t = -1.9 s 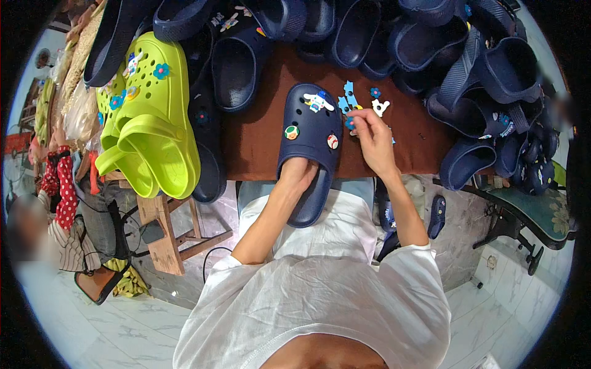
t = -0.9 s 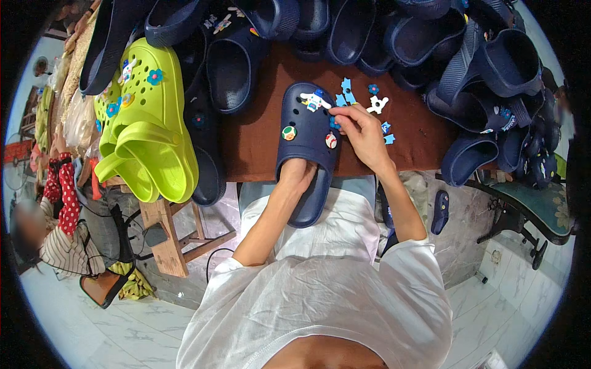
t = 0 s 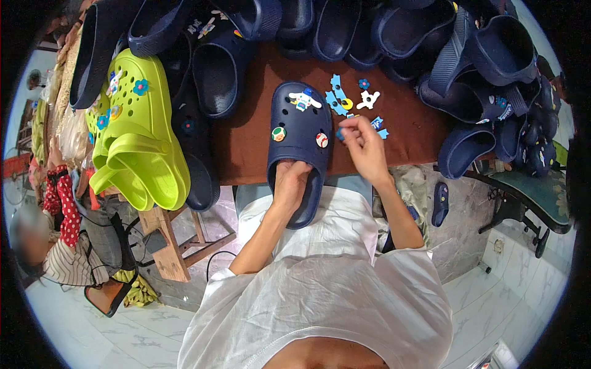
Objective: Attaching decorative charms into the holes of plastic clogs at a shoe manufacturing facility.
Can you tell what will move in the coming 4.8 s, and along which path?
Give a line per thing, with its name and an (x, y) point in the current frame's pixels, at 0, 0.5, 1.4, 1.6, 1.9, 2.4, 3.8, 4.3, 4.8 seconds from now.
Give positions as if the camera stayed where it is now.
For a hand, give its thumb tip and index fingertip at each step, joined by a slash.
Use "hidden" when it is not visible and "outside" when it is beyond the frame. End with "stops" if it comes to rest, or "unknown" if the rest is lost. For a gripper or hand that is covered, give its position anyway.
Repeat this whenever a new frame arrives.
navy clog with mushroom and baseball charms: (299, 148) (299, 148) (302, 148) (300, 149) (302, 150) (296, 154) (284, 164) stops
yellow donut charm: (347, 104) (347, 104) (346, 103) (346, 104) (349, 102) (323, 119) (321, 128) (319, 123) (317, 129)
baseball charm: (321, 140) (321, 140) (326, 147) (325, 144) (326, 145) (326, 158) (322, 173) (323, 172) (319, 176)
left hand: (306, 159)/(309, 146) (317, 152)/(310, 139) (319, 157)/(314, 143) (319, 154)/(313, 139) (285, 137)/(297, 125) (297, 144)/(303, 133) (311, 156)/(312, 144) stops
right hand: (343, 131)/(342, 126) (375, 112)/(377, 106) (345, 111)/(351, 100) (346, 109)/(351, 99) (352, 103)/(352, 99) (328, 121)/(323, 112) (326, 127)/(324, 120) (325, 126)/(324, 116) (323, 133)/(318, 124)

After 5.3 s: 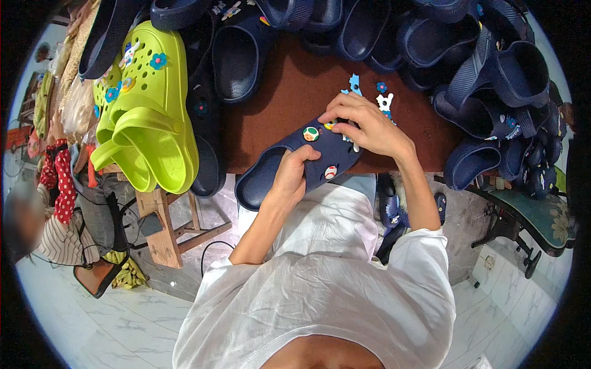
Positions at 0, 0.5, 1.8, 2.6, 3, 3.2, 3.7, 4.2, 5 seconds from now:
yellow donut charm: (330, 125) (329, 127) (295, 133) (301, 124) stops
blue Alice banner charm: hidden hidden (384, 139) (362, 147) (334, 156) (333, 154) (332, 136) stops
baseball charm: (331, 173) (329, 176) (319, 177) (327, 167) stops
left hand: (317, 153)/(326, 137) (313, 146)/(321, 139) (282, 148)/(293, 143) (321, 162)/(317, 146) (320, 160)/(318, 147) (318, 160)/(318, 149) (320, 163)/(319, 146) (319, 171)/(320, 153) (320, 178)/(324, 155)
right hand: (335, 131)/(325, 120) (339, 132)/(336, 113) (385, 147)/(394, 135) (369, 144)/(369, 143) (341, 150)/(343, 146) (334, 155)/(338, 149) (334, 141)/(339, 132) (332, 140)/(343, 135) (332, 146)/(342, 134)

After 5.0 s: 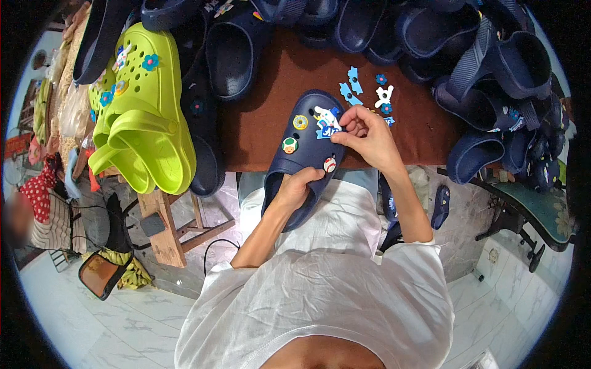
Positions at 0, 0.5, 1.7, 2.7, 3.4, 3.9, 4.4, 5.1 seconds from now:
blue Alice banner charm: (331, 133) (337, 133) (339, 151) stops
left hand: (321, 174)/(324, 151) (323, 172)/(324, 146) (320, 152)/(320, 142) (322, 155)/(321, 145) (313, 148)/(318, 143) (323, 161)/(324, 151) stops
right hand: (332, 141)/(342, 128) (337, 121)/(341, 109) (343, 152)/(347, 151) (336, 149)/(342, 150) (329, 172)/(333, 156) (332, 172)/(331, 156) (327, 174)/(339, 159) (330, 175)/(344, 160)

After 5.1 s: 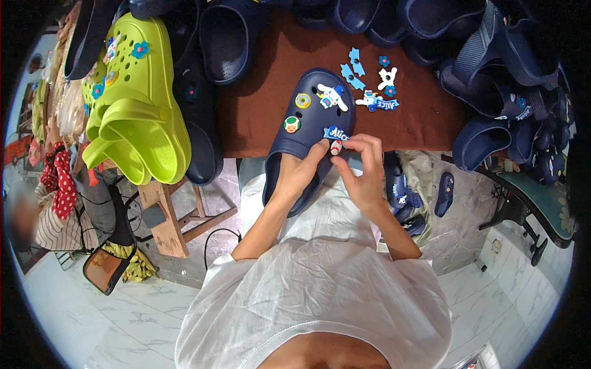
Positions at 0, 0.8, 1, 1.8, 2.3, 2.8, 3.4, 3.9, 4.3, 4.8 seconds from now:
left hand: (325, 143)/(322, 128) (331, 146)/(330, 139) (323, 140)/(323, 131) (325, 145)/(322, 132) (324, 141)/(321, 127) (319, 140)/(317, 125) (320, 137)/(315, 123) (293, 128)/(306, 115) (281, 121)/(299, 114) (280, 129)/(293, 122)
right hand: (332, 160)/(346, 144) (331, 159)/(344, 149) (335, 161)/(345, 147) (329, 160)/(333, 152) (347, 141)/(351, 132) (338, 142)/(339, 131) (379, 110)/(385, 94) (395, 93)/(396, 83) (393, 86)/(394, 77) (390, 81)/(393, 72)

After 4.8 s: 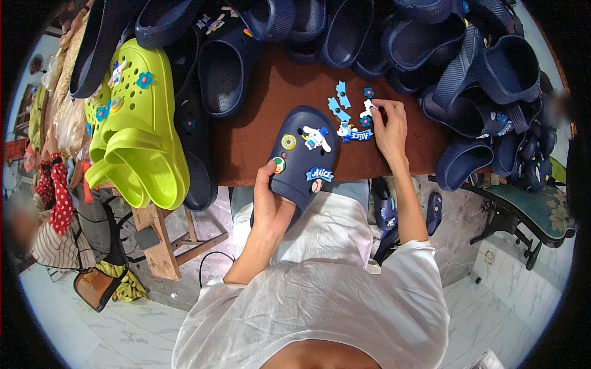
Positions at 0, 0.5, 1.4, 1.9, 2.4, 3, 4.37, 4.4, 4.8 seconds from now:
navy clog with mushroom and baseball charms: (297, 170) (297, 170) (295, 170) (294, 170) (293, 170) (290, 171) (304, 177) (304, 175) (315, 175)
yellow donut charm: (288, 141) (287, 143) (287, 141) (290, 141) (293, 139) (292, 139) (289, 140) (290, 137) (301, 139)
blue Alice banner charm: (359, 136) (357, 135) hidden hidden (382, 131) stops
left hand: (272, 160)/(284, 154) (271, 159)/(283, 153) (271, 157)/(284, 151) (276, 155)/(289, 150) (278, 154)/(292, 148) (278, 156)/(292, 148) (274, 163)/(288, 151) (276, 163)/(289, 150) (291, 168)/(299, 154)
right hand: (375, 110)/(378, 102) (363, 131)/(369, 122) (378, 126)/(381, 122) (345, 137)/(346, 127) (298, 147)/(297, 131) (304, 144)/(297, 129) (338, 162)/(339, 150) (343, 165)/(344, 155) (306, 215)/(328, 182)

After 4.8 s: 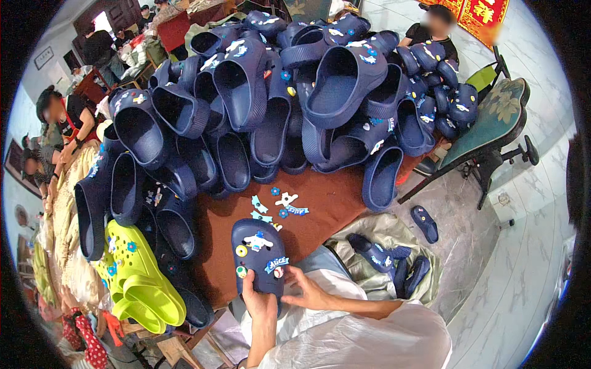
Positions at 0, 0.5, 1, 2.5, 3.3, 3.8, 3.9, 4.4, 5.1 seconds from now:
navy clog with mushroom and baseball charms: (259, 268) (264, 259) (234, 269) (220, 261) (211, 257) stops
navy clog with blue flower charms: (345, 83) (345, 83) (345, 83) (310, 219) (254, 252) (246, 259) (248, 259) (259, 251) (262, 241)
yellow donut charm: (241, 250) (241, 245) (210, 248) (200, 239) (199, 226) stops
blue Alice banner charm: (277, 264) (280, 254) (244, 254) (233, 244) (226, 233) stops
blue Alice banner charm: (297, 210) (297, 210) (297, 210) (297, 210) (297, 210) (297, 210) (297, 210) (319, 204) (313, 206)
baseball charm: (278, 272) (283, 263) (248, 262) (238, 251) (229, 240) (229, 240) (229, 240) (229, 240) hidden
left hand: (247, 271)/(252, 260) (264, 271)/(257, 259) (237, 267)/(231, 259) (225, 254)/(224, 247) (254, 269)/(227, 255) (231, 274)/(221, 261) (233, 273)/(223, 261) (246, 266)/(239, 246) (252, 252)/(254, 230)
right hand: (282, 299)/(286, 268) (286, 297)/(282, 265) (328, 142)/(339, 130) (337, 280)/(337, 255) (293, 297)/(291, 275) (286, 237)/(281, 223) (273, 231)/(265, 214) (281, 200)/(276, 187) (275, 227)/(272, 211)

